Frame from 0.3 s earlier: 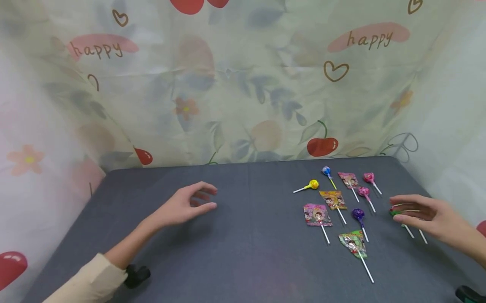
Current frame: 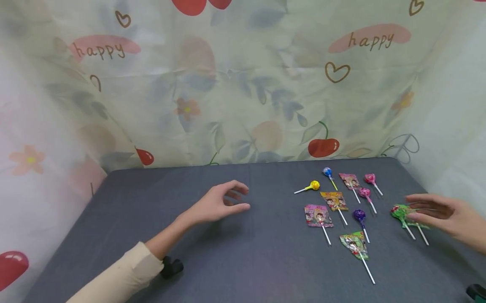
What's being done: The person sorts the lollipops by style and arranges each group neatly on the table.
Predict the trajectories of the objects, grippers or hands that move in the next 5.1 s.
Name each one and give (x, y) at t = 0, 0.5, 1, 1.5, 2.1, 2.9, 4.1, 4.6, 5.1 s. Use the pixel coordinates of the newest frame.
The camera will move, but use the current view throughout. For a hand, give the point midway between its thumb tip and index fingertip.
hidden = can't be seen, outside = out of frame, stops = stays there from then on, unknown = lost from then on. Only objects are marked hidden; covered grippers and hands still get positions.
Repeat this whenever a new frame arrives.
left hand: (248, 198) (277, 199) (297, 204) (305, 210) (314, 209) (319, 213) stops

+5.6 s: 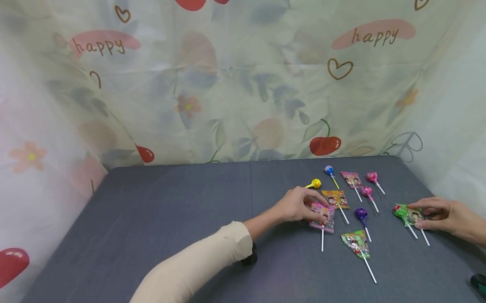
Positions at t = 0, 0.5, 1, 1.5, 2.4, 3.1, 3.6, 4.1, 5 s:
pink flat wrapped lollipop: (323, 219) (321, 215) (312, 213) (299, 212) (255, 202) (208, 192) (191, 191) (186, 194) (187, 195)
left hand: (324, 210) (321, 207) (312, 204) (298, 203) (256, 195) (210, 185) (195, 185) (190, 186) (191, 190)

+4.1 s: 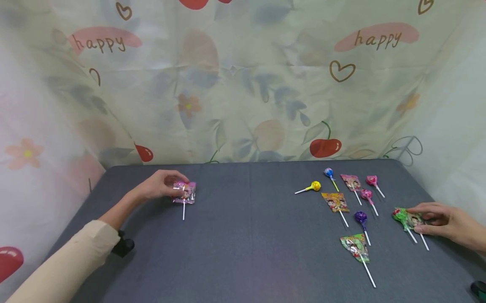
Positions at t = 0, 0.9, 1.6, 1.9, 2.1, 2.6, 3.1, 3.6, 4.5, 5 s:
green flat wrapped lollipop: (415, 221) (415, 221) (415, 221) (415, 221) (415, 221) (418, 221) (418, 220) (419, 219) (410, 183) (373, 186)
right hand: (402, 217) (402, 216) (405, 214) (404, 216) (404, 216) (406, 216) (409, 214) (410, 209) (406, 176) (371, 179)

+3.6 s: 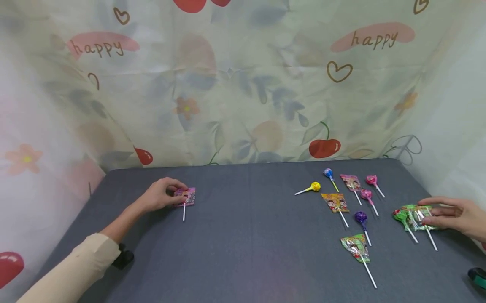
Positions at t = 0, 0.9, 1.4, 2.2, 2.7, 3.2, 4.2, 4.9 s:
green flat wrapped lollipop: (420, 219) (410, 183) (373, 186) (285, 193) (237, 199) (218, 197) (207, 199) (206, 199)
right hand: (411, 209) (406, 176) (370, 179) (284, 186) (237, 193) (218, 190) (207, 192) (207, 192)

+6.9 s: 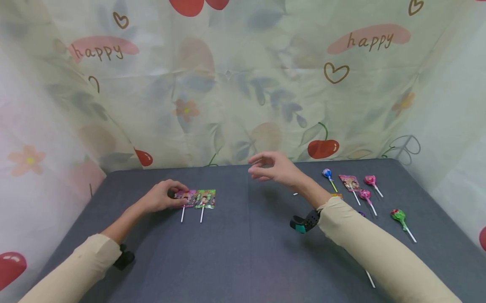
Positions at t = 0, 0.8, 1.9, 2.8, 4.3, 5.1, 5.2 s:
right hand: (250, 167) (314, 183) (349, 232) (348, 238) stops

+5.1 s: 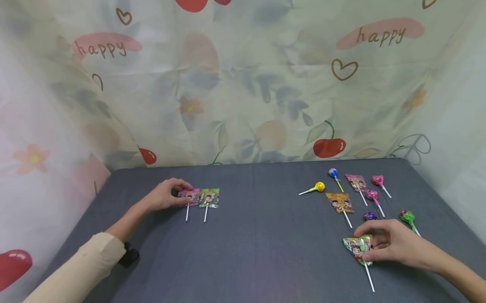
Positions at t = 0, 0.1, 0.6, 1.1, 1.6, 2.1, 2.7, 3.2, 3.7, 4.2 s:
green flat wrapped lollipop: (360, 250) (359, 249) (333, 231) (298, 217) (271, 217) (245, 206) (234, 198) (229, 197) stops
right hand: (355, 242) (354, 241) (331, 220) (296, 208) (270, 208) (245, 200) (233, 192) stops

